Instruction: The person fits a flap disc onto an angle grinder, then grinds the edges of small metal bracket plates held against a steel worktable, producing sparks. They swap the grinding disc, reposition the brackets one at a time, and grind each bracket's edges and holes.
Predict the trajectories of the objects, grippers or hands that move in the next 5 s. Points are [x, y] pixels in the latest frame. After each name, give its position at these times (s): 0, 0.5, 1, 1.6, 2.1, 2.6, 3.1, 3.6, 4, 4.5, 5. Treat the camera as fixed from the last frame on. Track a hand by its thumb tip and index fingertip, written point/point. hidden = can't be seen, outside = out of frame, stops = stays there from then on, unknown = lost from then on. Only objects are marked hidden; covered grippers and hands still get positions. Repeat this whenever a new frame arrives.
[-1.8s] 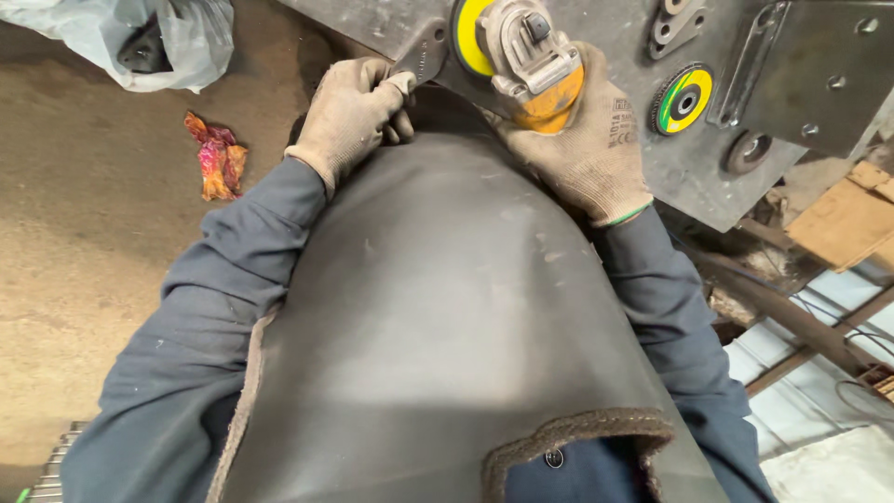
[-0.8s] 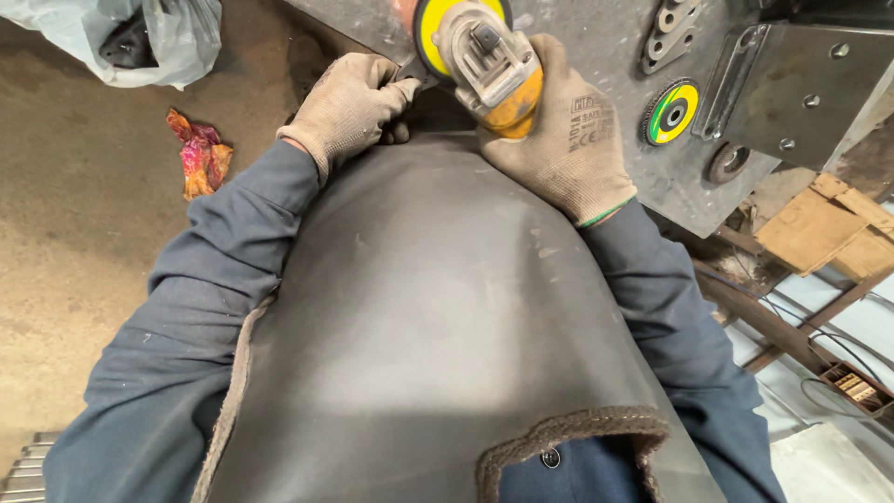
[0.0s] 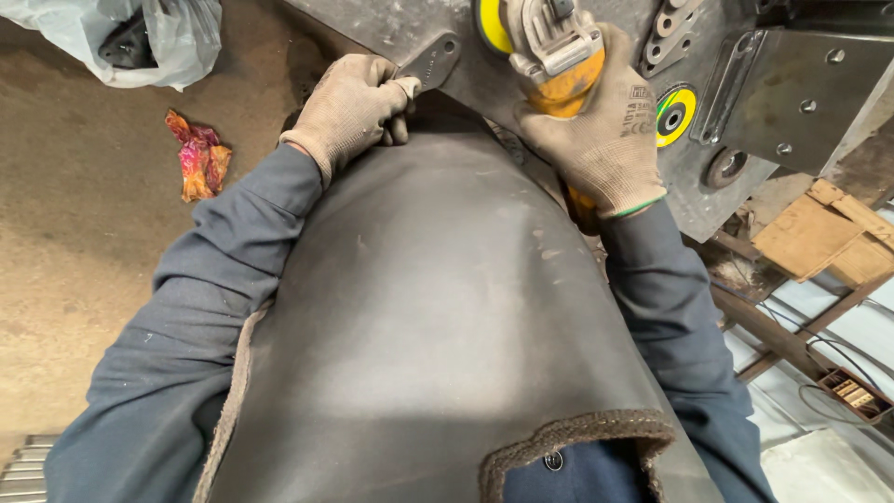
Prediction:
yellow DeWalt angle grinder: [563, 75] [525, 91] [514, 104] [533, 102] [512, 113] [512, 104] [520, 95] [510, 96] [512, 90] [550, 69] [744, 130]
small metal bracket plate with holes: [430, 64] [418, 64] [412, 64] [417, 59] [409, 66] [409, 65] [416, 68] [412, 67] [417, 69] [425, 59] [472, 66]
left hand: [412, 82]/[404, 110] [402, 80]/[389, 107] [400, 79]/[388, 107] [400, 77]/[391, 106] [402, 80]/[390, 108] [407, 78]/[395, 108] [406, 88]/[394, 110] [412, 87]/[392, 112] [415, 88]/[393, 111] [410, 85]/[396, 108] [443, 103]/[438, 130]
right hand: [527, 104]/[585, 28] [489, 120]/[544, 43] [489, 134]/[539, 53] [492, 131]/[554, 57] [490, 146]/[536, 62] [483, 135]/[535, 54] [481, 120]/[536, 51] [486, 125]/[536, 47] [490, 117]/[536, 38] [509, 100]/[563, 27] [766, 111]/[758, 78]

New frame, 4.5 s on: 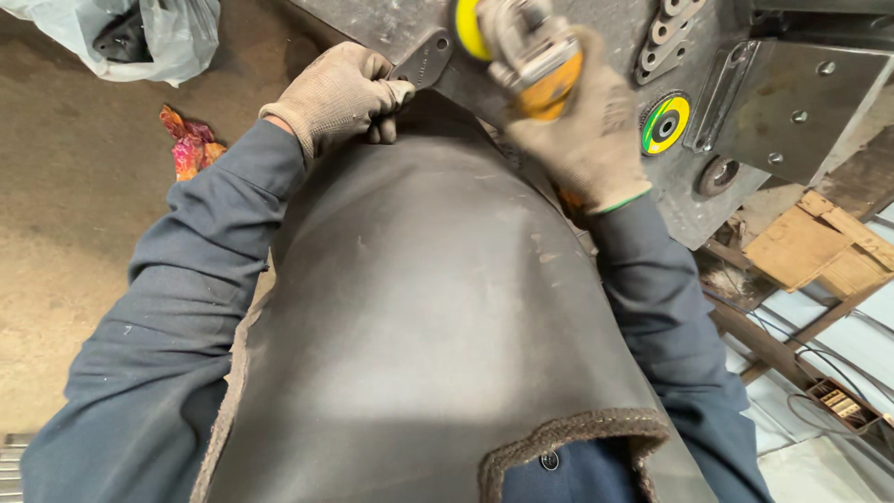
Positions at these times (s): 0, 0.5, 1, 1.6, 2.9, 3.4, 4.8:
yellow DeWalt angle grinder: [545, 75] [732, 139] [723, 196] [574, 124] [532, 95] [520, 103] [725, 210]
small metal bracket plate with holes: [422, 63] [472, 69] [469, 64] [404, 59] [418, 60] [414, 63] outside
left hand: [407, 88]/[392, 110] [439, 106]/[434, 132] [434, 103]/[425, 128] [376, 62]/[374, 97] [396, 64]/[384, 106] [397, 63]/[386, 106] outside/[368, 44]
right hand: [504, 105]/[558, 35] [753, 121]/[746, 89] [743, 191]/[709, 179] [527, 149]/[585, 81] [481, 119]/[554, 48] [482, 129]/[537, 56] [765, 205]/[723, 186]

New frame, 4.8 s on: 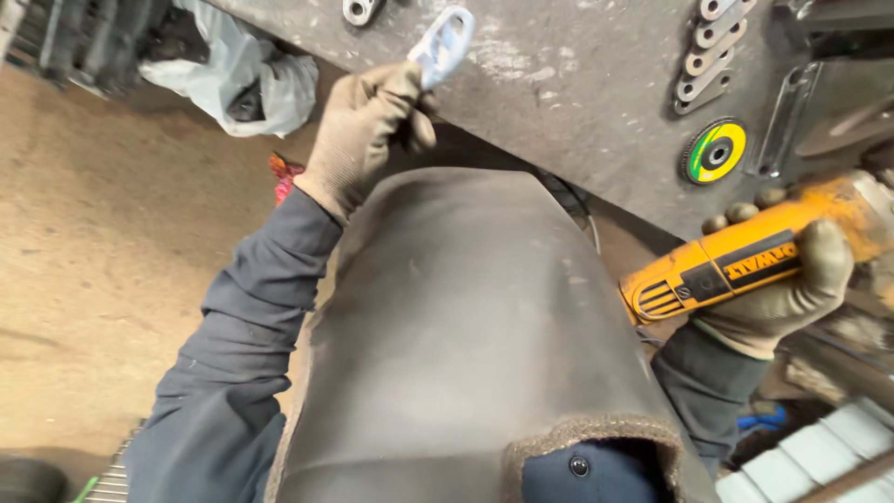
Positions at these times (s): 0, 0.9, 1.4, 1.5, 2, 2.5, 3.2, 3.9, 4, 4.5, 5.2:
yellow DeWalt angle grinder: [782, 240] [783, 311] [791, 336] [793, 339] [801, 313] [777, 267] [682, 173] [587, 167] [578, 164] [558, 168] [557, 173]
small metal bracket plate with holes: [439, 50] outside outside outside outside outside hidden hidden hidden hidden hidden
small metal bracket plate with holes: hidden hidden hidden hidden [532, 23] [482, 100] [499, 102] [477, 124] stops
left hand: [408, 66]/[427, 105] outside unknown
right hand: [826, 235]/[781, 216] [807, 321]/[778, 292] [806, 343]/[789, 314] [809, 348]/[795, 316] [818, 323]/[797, 294] [815, 265]/[777, 248] [655, 180]/[688, 139] [547, 195]/[603, 134] [541, 191]/[597, 132] [531, 192]/[580, 127] [535, 198]/[577, 131]

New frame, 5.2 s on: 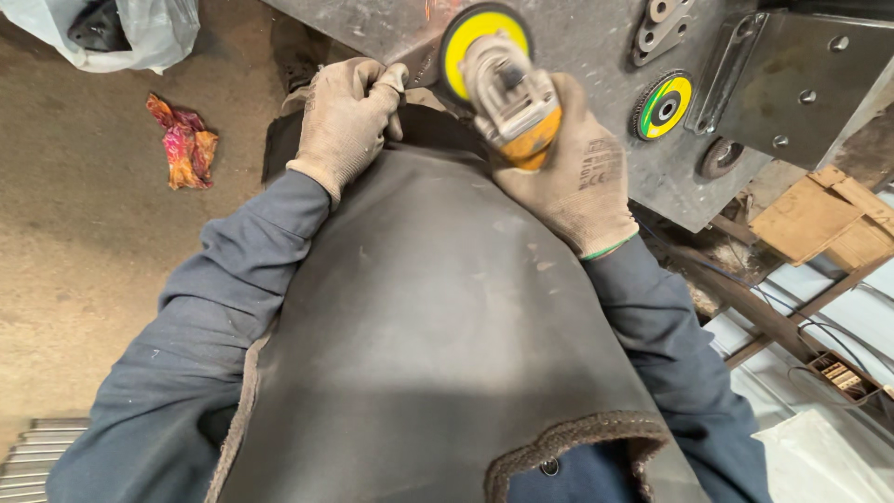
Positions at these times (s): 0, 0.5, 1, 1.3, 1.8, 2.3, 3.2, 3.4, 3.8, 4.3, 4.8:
yellow DeWalt angle grinder: [521, 123] [508, 132] [528, 117] [529, 112] [525, 111] [532, 100] [516, 103] [556, 83] [521, 116] [543, 105] [532, 115]
small metal bracket plate with holes: [420, 64] [411, 66] [423, 60] [425, 64] [426, 70] [431, 70] [426, 72] [441, 65] [420, 71] [433, 68] [429, 70]
left hand: [400, 68]/[396, 109] [400, 66]/[393, 107] [400, 65]/[393, 108] [402, 66]/[394, 107] [411, 72]/[403, 112] [414, 79]/[402, 117] [417, 82]/[407, 114] [417, 80]/[406, 116] stops
right hand: [494, 152]/[546, 71] [488, 164]/[530, 87] [495, 149]/[553, 73] [500, 147]/[552, 66] [492, 143]/[549, 65] [488, 135]/[559, 57] [486, 130]/[543, 54] [519, 118]/[580, 46] [494, 147]/[544, 69] [502, 141]/[565, 64] [494, 145]/[553, 66]

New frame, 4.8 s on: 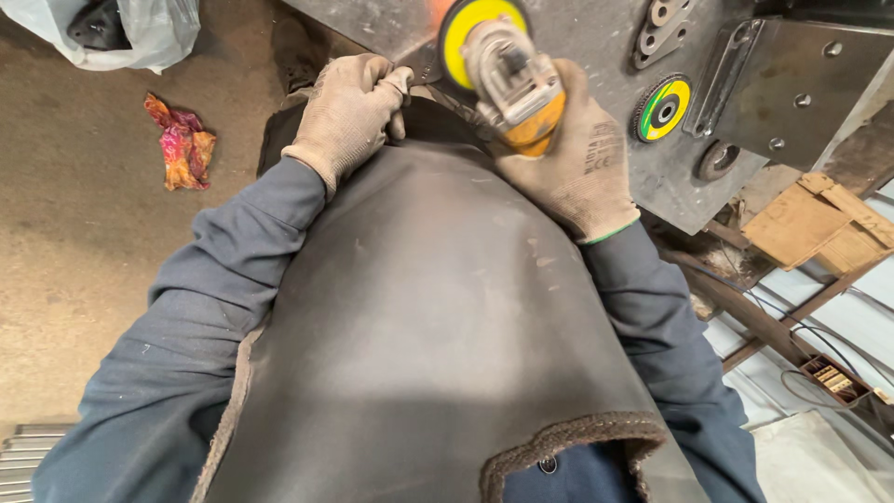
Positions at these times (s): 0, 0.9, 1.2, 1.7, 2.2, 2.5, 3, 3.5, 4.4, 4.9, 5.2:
yellow DeWalt angle grinder: [527, 109] [517, 124] [520, 123] [521, 120] [517, 102] [523, 88] [514, 89] [552, 66] [525, 102] [638, 106] [695, 141]
small metal bracket plate with holes: [423, 64] [417, 67] [417, 67] [415, 64] [417, 66] [425, 63] [422, 66] [438, 59] [420, 64] [419, 43] [429, 3]
left hand: [408, 69]/[400, 105] [408, 71]/[397, 110] [405, 72]/[397, 110] [407, 71]/[397, 110] [410, 70]/[401, 108] [414, 72]/[405, 107] [414, 78]/[405, 110] [415, 77]/[404, 111] [405, 74]/[398, 111] [394, 62]/[399, 95] [442, 117]/[450, 127]
right hand: [489, 139]/[547, 60] [496, 156]/[538, 75] [495, 156]/[542, 69] [494, 158]/[540, 78] [479, 128]/[537, 52] [475, 119]/[543, 39] [476, 116]/[542, 36] [514, 96]/[573, 22] [492, 131]/[550, 52] [594, 122]/[649, 54] [681, 146]/[713, 101]

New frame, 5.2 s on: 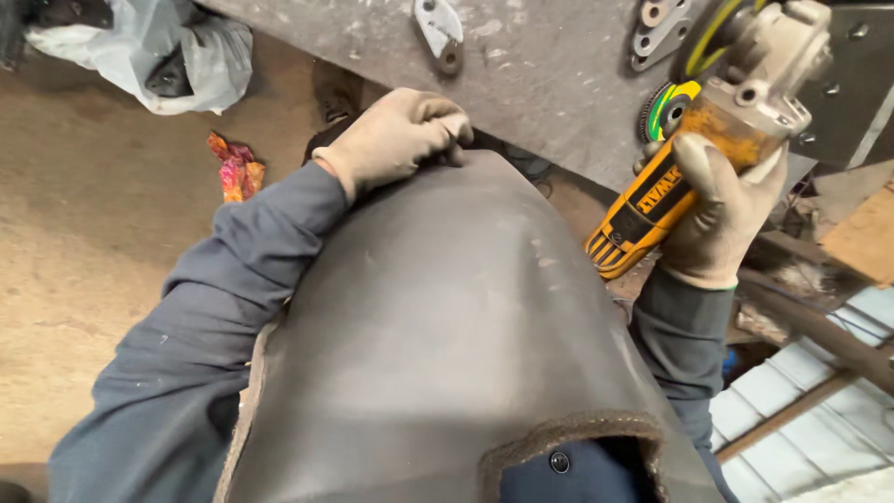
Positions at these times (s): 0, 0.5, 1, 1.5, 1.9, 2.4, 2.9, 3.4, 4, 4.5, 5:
yellow DeWalt angle grinder: [712, 140] [706, 163] [687, 146] [602, 129] [547, 104] [529, 104] [523, 95] [507, 100] [519, 114] [535, 109] [557, 101]
small metal bracket plate with holes: [440, 31] [425, 34] [418, 45] [423, 84] [431, 82] [435, 91] [434, 93] [434, 96] [427, 93] [431, 90] [435, 82]
left hand: [456, 133]/[466, 142] [417, 58]/[393, 15] [408, 73]/[380, 108] [417, 113]/[420, 132] [424, 110]/[428, 131] [426, 118]/[418, 143] [435, 114]/[420, 147] [434, 114]/[417, 132] [430, 111]/[417, 137] stops
right hand: [696, 146]/[730, 98] [685, 164]/[706, 130] [663, 157]/[693, 112] [557, 156]/[604, 84] [505, 140]/[564, 62] [506, 145]/[548, 57] [494, 128]/[539, 47] [493, 138]/[530, 55] [500, 154]/[539, 66] [503, 142]/[554, 60] [520, 137]/[575, 59]

